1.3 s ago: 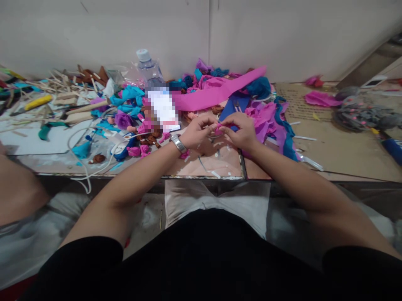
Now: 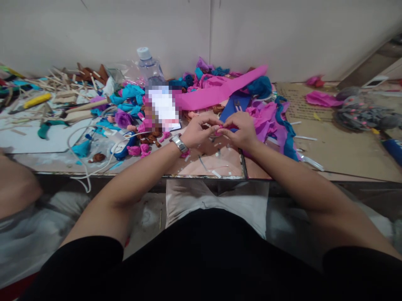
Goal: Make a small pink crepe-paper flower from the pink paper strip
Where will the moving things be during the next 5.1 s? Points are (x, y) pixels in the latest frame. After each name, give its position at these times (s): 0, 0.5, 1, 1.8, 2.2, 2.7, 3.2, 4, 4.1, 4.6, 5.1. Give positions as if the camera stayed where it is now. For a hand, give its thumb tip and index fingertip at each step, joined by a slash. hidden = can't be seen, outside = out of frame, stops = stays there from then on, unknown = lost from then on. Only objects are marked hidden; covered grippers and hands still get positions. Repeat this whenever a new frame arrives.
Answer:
left hand: (223, 128)/(220, 127) (223, 130)/(221, 129) (222, 128)/(219, 125) (222, 129)/(219, 125) (221, 130)/(218, 125) (219, 125)/(216, 121) (220, 128)/(213, 132) (222, 131)/(221, 124) (223, 132)/(222, 126) (223, 132)/(223, 127) (222, 127)/(220, 124)
right hand: (218, 133)/(223, 130) (218, 135)/(224, 131) (218, 129)/(221, 129) (219, 128)/(222, 128) (219, 128)/(222, 128) (222, 126)/(218, 123) (226, 122)/(222, 120) (220, 129)/(219, 127) (220, 130)/(220, 128) (218, 130)/(221, 128) (218, 126)/(220, 126)

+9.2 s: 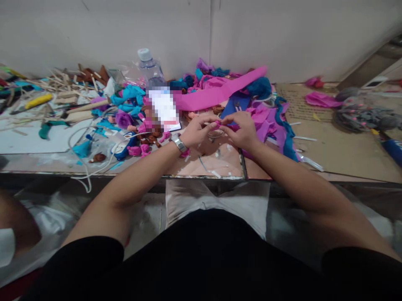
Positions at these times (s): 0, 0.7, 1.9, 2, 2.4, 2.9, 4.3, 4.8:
left hand: (219, 125)/(222, 124) (218, 122)/(221, 121) (222, 128)/(222, 125) (220, 123)/(218, 121) (220, 123)/(213, 127) (218, 126)/(211, 129) (219, 125)/(219, 121) (220, 125)/(220, 122)
right hand: (218, 128)/(221, 124) (219, 125)/(219, 124) (220, 126)/(215, 124) (223, 123)/(218, 121) (227, 121)/(221, 118) (227, 121)/(222, 118) (218, 128)/(221, 126) (220, 126)/(222, 128)

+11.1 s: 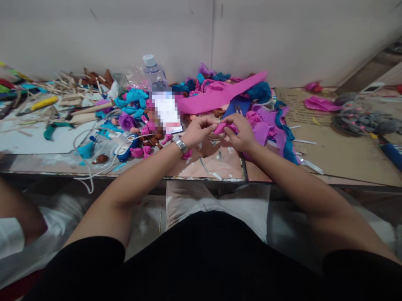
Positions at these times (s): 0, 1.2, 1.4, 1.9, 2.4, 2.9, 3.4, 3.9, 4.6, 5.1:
left hand: (220, 126)/(216, 128) (220, 128)/(221, 125) (222, 129)/(221, 126) (221, 127)/(220, 124) (219, 125)/(219, 122) (223, 133)/(216, 125) (222, 132)/(214, 122) (222, 128)/(216, 127) (219, 125)/(214, 119) (222, 131)/(221, 121)

